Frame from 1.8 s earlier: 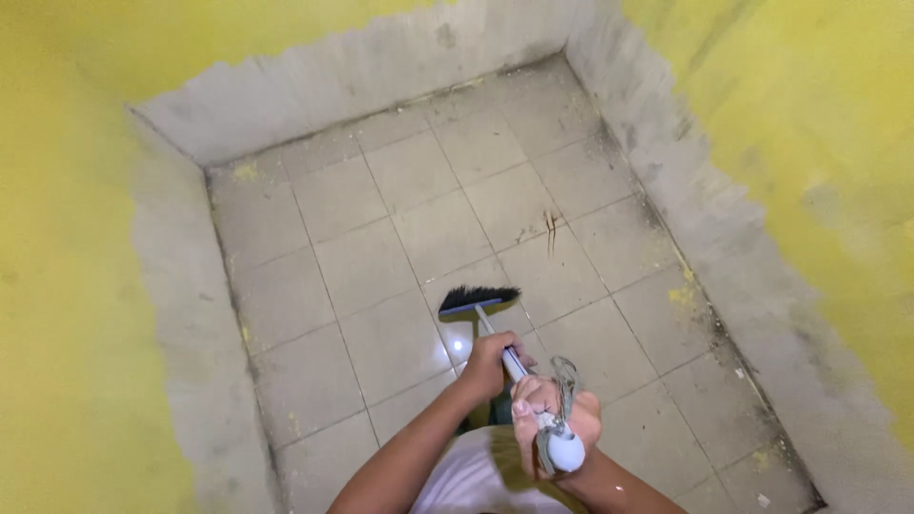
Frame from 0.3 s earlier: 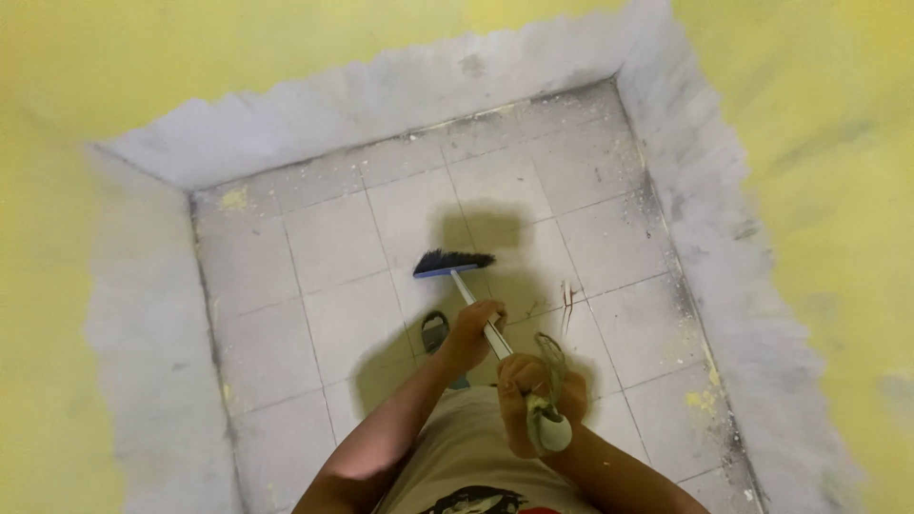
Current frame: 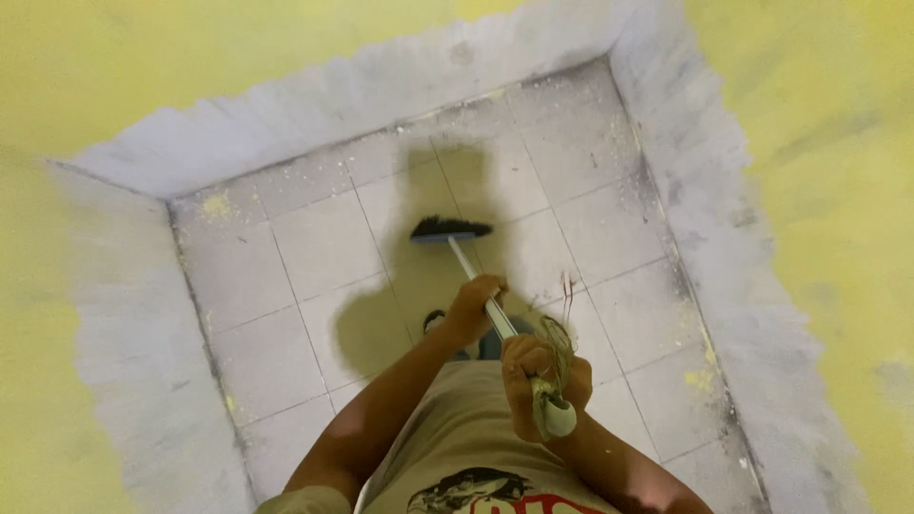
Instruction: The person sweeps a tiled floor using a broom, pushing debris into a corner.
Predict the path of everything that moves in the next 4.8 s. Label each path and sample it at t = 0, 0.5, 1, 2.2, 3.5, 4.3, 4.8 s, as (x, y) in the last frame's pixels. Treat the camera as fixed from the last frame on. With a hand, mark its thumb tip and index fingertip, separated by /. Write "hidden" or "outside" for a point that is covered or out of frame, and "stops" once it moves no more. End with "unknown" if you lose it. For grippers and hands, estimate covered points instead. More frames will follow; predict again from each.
broom with black bristles: (467, 267) (486, 142) (481, 49) (486, 49) (443, 40) (423, 44) (398, 27)
left hand: (503, 302)/(504, 293) (508, 195)/(509, 188) (497, 123)/(500, 114) (524, 115)/(530, 109) (482, 108)/(486, 106) (476, 112)/(477, 104) (451, 91)/(448, 83)
right hand: (512, 372)/(519, 385) (537, 184)/(547, 193) (531, 54)/(543, 50) (574, 46)/(567, 28) (502, 34)/(508, 24) (481, 2)/outside outside

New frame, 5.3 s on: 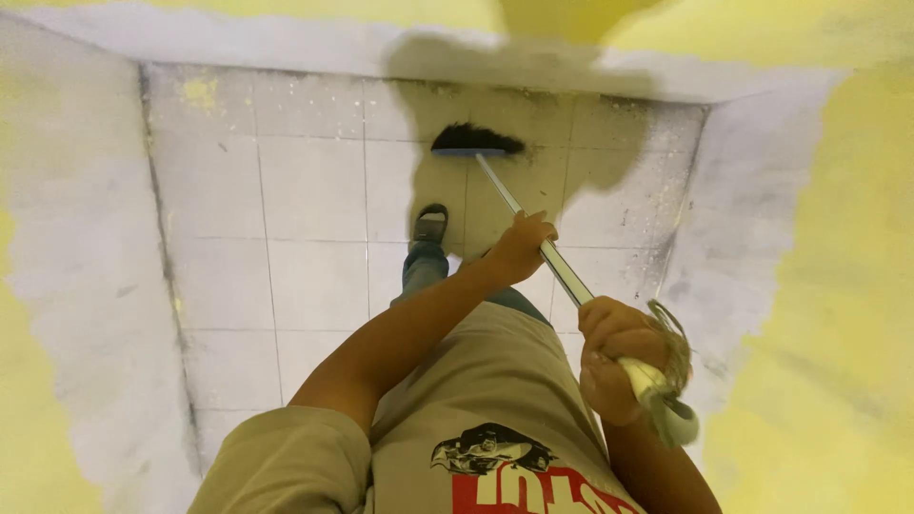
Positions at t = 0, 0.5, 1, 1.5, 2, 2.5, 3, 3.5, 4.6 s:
broom with black bristles: (510, 201) (528, 194) (566, 220) (592, 201) (649, 179) (675, 197) (648, 216) (629, 171) (572, 245)
left hand: (552, 246)/(552, 241) (544, 247)/(543, 247) (562, 281)/(571, 276) (577, 254)/(582, 254) (610, 230)/(619, 225) (640, 257)/(649, 249) (632, 264)/(626, 266) (612, 222)/(606, 223) (569, 308)/(569, 306)
right hand: (593, 352)/(608, 351) (589, 342)/(604, 339) (633, 431)/(637, 414) (632, 375)/(649, 361) (684, 356)/(704, 355) (766, 375)/(784, 381) (730, 365)/(749, 364) (695, 309)/(696, 313) (669, 398)/(682, 391)

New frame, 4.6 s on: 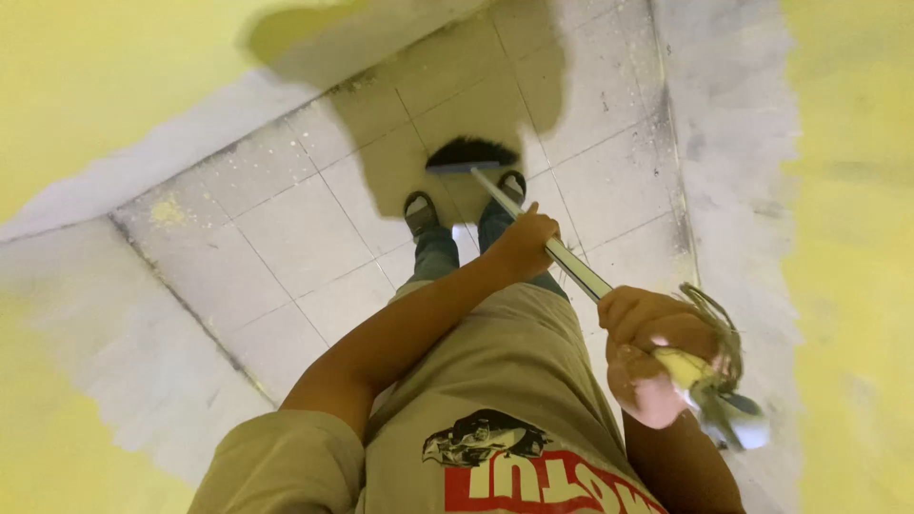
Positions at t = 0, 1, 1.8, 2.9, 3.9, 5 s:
broom with black bristles: (510, 206) (485, 235) (494, 281) (512, 349) (564, 418) (543, 433)
left hand: (558, 250)/(556, 247) (529, 251)/(529, 249) (509, 272)/(511, 275) (523, 334)/(525, 335) (562, 392)/(564, 395) (551, 409)/(551, 410)
right hand: (631, 354)/(641, 342) (565, 414)/(581, 408) (552, 434)/(568, 438) (519, 492)/(530, 499) outside outside

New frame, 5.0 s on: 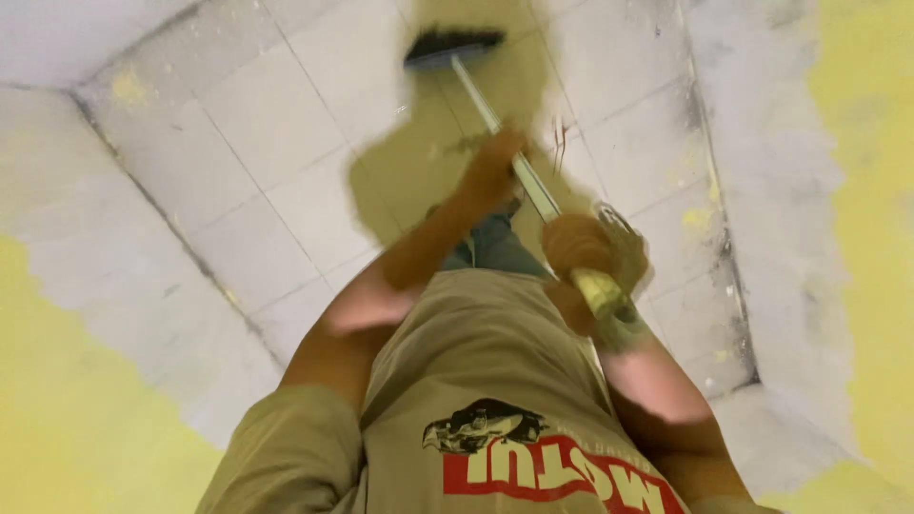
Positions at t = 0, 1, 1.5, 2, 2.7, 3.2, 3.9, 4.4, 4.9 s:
broom with black bristles: (488, 119) (558, 209) (557, 200) (567, 325) (522, 316) (612, 414) (576, 339) (610, 451) (555, 387)
left hand: (517, 171)/(517, 169) (576, 243)/(577, 241) (561, 233)/(567, 226) (594, 327)/(590, 327) (548, 308)/(543, 309) (614, 414)/(620, 410) (578, 335)/(582, 325) (616, 437)/(622, 428) (568, 363)/(567, 368)
right hand: (537, 266)/(549, 269) (656, 381)/(675, 391) (637, 339)/(657, 338) (686, 490)/(703, 497) (579, 472)/(593, 478) outside outside outside outside

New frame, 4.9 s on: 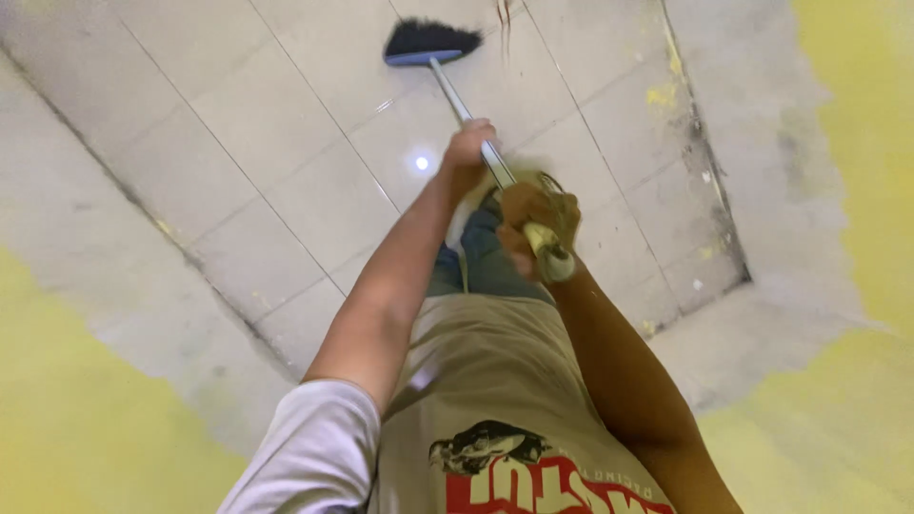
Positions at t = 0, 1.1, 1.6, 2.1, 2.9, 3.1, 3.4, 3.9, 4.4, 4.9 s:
broom with black bristles: (461, 113) (573, 222) (537, 286) (518, 367) (599, 274) (630, 238) (649, 213) (588, 108) outside outside
left hand: (499, 151)/(497, 154) (575, 257)/(588, 244) (552, 298)/(556, 290) (564, 377)/(569, 372) (609, 281)/(609, 274) (626, 248)/(622, 241) (644, 221)/(632, 219) (628, 149)/(611, 150) (586, 64)/(588, 53) outside
right hand: (509, 227)/(524, 230) (696, 400)/(700, 396) (687, 462)/(682, 445) outside (711, 420)/(735, 431) (725, 382)/(755, 395) (754, 333)/(774, 341) (689, 188)/(698, 198) (709, 14)/(727, 37) outside

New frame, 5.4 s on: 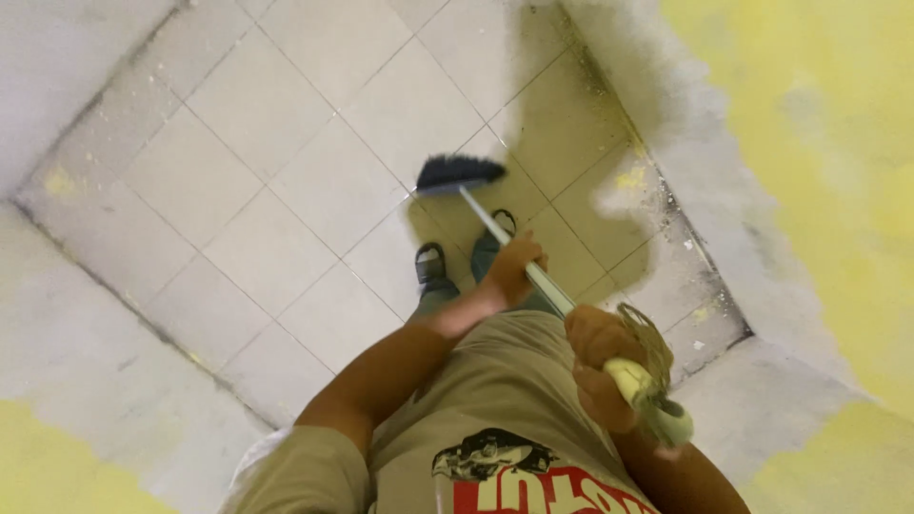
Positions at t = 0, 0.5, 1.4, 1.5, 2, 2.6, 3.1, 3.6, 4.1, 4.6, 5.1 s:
broom with black bristles: (498, 233) (446, 214) (542, 372) (544, 365) (533, 334) (485, 400) (467, 393) (493, 451) (530, 400) outside (531, 502)
brown twig-like debris: hidden hidden (543, 342) (540, 355) (504, 307) (486, 390) (460, 368) (474, 413) (513, 408) hidden hidden
left hand: (543, 263)/(537, 268) (490, 237)/(483, 242) (562, 378)/(570, 376) (560, 362)/(567, 364) (547, 351)/(553, 350) (506, 399)/(522, 383) (504, 395)/(516, 388) (531, 453)/(537, 452) (543, 397)/(548, 395) (603, 507)/(611, 502) (554, 466)/(543, 470)
right hand: (581, 363)/(602, 364) (476, 355)/(491, 361) outside outside (568, 488)/(585, 499) outside outside outside outside outside outside

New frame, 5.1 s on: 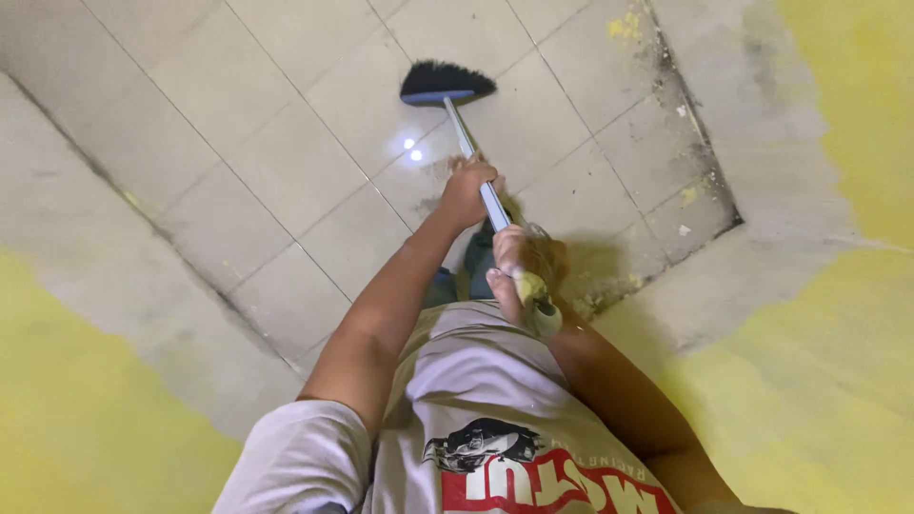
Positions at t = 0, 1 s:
broom with black bristles: (467, 146) (453, 250)
left hand: (507, 186)/(494, 193) (500, 274)/(486, 275)
right hand: (509, 285)/(523, 284) (482, 386)/(490, 388)

